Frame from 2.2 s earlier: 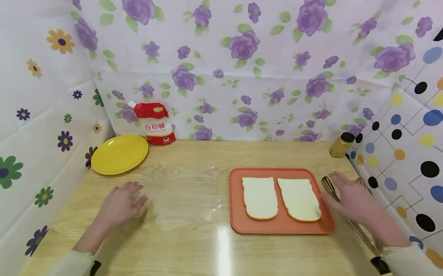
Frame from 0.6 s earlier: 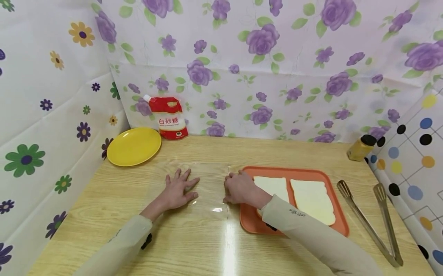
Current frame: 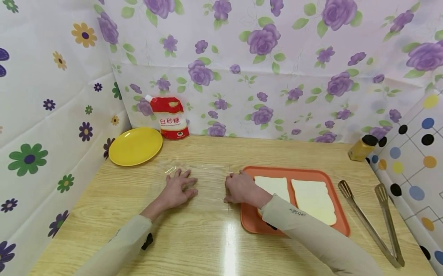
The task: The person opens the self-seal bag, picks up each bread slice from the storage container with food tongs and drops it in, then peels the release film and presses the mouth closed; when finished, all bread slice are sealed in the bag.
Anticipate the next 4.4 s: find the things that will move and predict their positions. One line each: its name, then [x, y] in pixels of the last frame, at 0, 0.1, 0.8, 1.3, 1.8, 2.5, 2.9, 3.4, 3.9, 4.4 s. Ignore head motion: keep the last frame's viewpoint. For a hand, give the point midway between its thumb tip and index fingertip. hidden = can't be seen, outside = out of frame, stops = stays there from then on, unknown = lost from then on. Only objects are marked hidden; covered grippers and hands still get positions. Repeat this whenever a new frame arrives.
metal food tongs: [377, 222] [377, 222] [377, 222] [377, 222] [377, 222] [377, 222] [377, 222] [377, 223] [382, 222] [354, 241]
left hand: [195, 183] [195, 183] [189, 178] stops
right hand: [225, 196] [225, 196] [226, 196] [226, 196] [227, 195] [271, 179] [371, 200] [373, 208] [370, 205] [344, 222]

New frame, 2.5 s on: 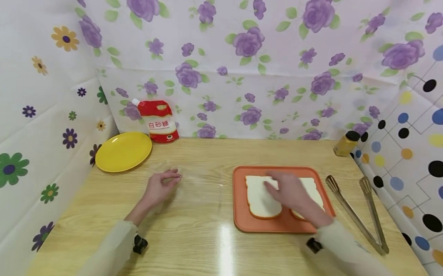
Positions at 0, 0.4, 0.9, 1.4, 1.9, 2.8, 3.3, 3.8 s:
metal food tongs: [362, 214] [362, 214] [362, 215] [366, 213] [341, 234] [324, 239] [323, 237] [327, 231]
white bread slice: [307, 196] [307, 196] [307, 196] [307, 196] [307, 196] [307, 196] [306, 191] [300, 186]
right hand: [262, 177] [356, 193] [358, 201] [355, 198] [332, 216] [314, 228] [314, 232] [316, 223]

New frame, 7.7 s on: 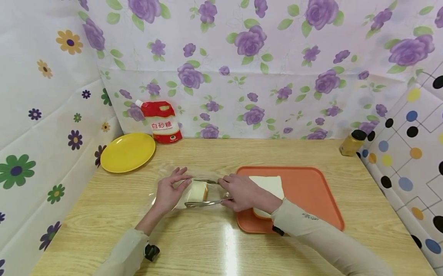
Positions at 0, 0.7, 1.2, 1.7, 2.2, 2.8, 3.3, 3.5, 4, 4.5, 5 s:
metal food tongs: [221, 192] [217, 191] [223, 191] [247, 196] [281, 211] [288, 229] [281, 235] [280, 234] [281, 232] [284, 229] [287, 227]
white bread slice: [267, 196] [267, 196] [267, 196] [267, 196] [267, 196] [267, 196] [267, 196] [268, 197] [268, 191] [263, 190] [252, 191]
right hand: [217, 190] [214, 189] [218, 189] [243, 196] [272, 207] [282, 225] [276, 227] [275, 228] [275, 227] [278, 226] [280, 223]

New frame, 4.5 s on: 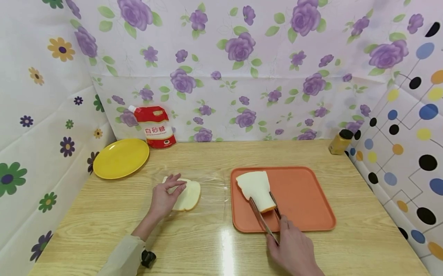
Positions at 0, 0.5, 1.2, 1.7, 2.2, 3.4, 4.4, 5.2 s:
metal food tongs: [278, 227] [281, 225] [270, 216] [260, 207] [246, 200] [220, 194] [218, 192] [253, 195]
white bread slice: [257, 190] [246, 191] [229, 194] [220, 194] [207, 193] [186, 191] stops
right hand: [272, 224] [274, 222] [263, 213] [254, 205] [242, 200] [216, 194] [214, 191] [250, 193]

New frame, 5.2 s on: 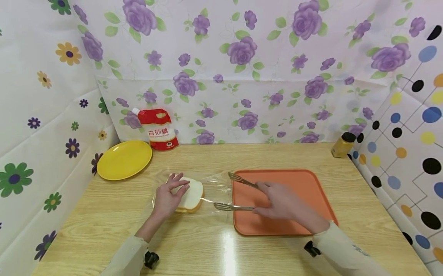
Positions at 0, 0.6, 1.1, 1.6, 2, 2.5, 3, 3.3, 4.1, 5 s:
metal food tongs: [254, 197] [315, 199] [352, 210] [365, 214] [364, 215] [362, 217] stops
right hand: [251, 195] [306, 194] [345, 205] [358, 208] [357, 209] [355, 212] [340, 207] [259, 227] [200, 212] [202, 214]

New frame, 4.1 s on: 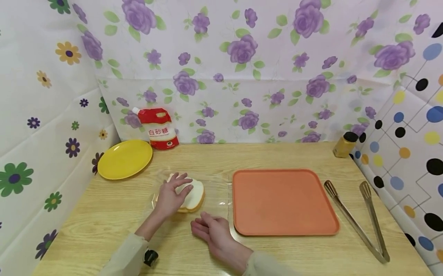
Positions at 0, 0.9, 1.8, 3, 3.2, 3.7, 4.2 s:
clear self-seal plastic bag: [194, 195] [197, 196] [196, 196] [195, 192] [198, 191] [210, 175] [225, 188]
white bread slice: [186, 202] [186, 202] [186, 202] [194, 200] [197, 199] [210, 178] [224, 193]
white bread slice: [187, 194] [187, 194] [187, 194] [189, 194] [192, 197] [208, 187] [224, 204]
left hand: [191, 182] [210, 175] [208, 171] [190, 154] [185, 154] [177, 156] [185, 176]
right hand: [200, 212] [201, 214] [199, 212] [219, 191] [224, 186] [237, 165] [253, 170]

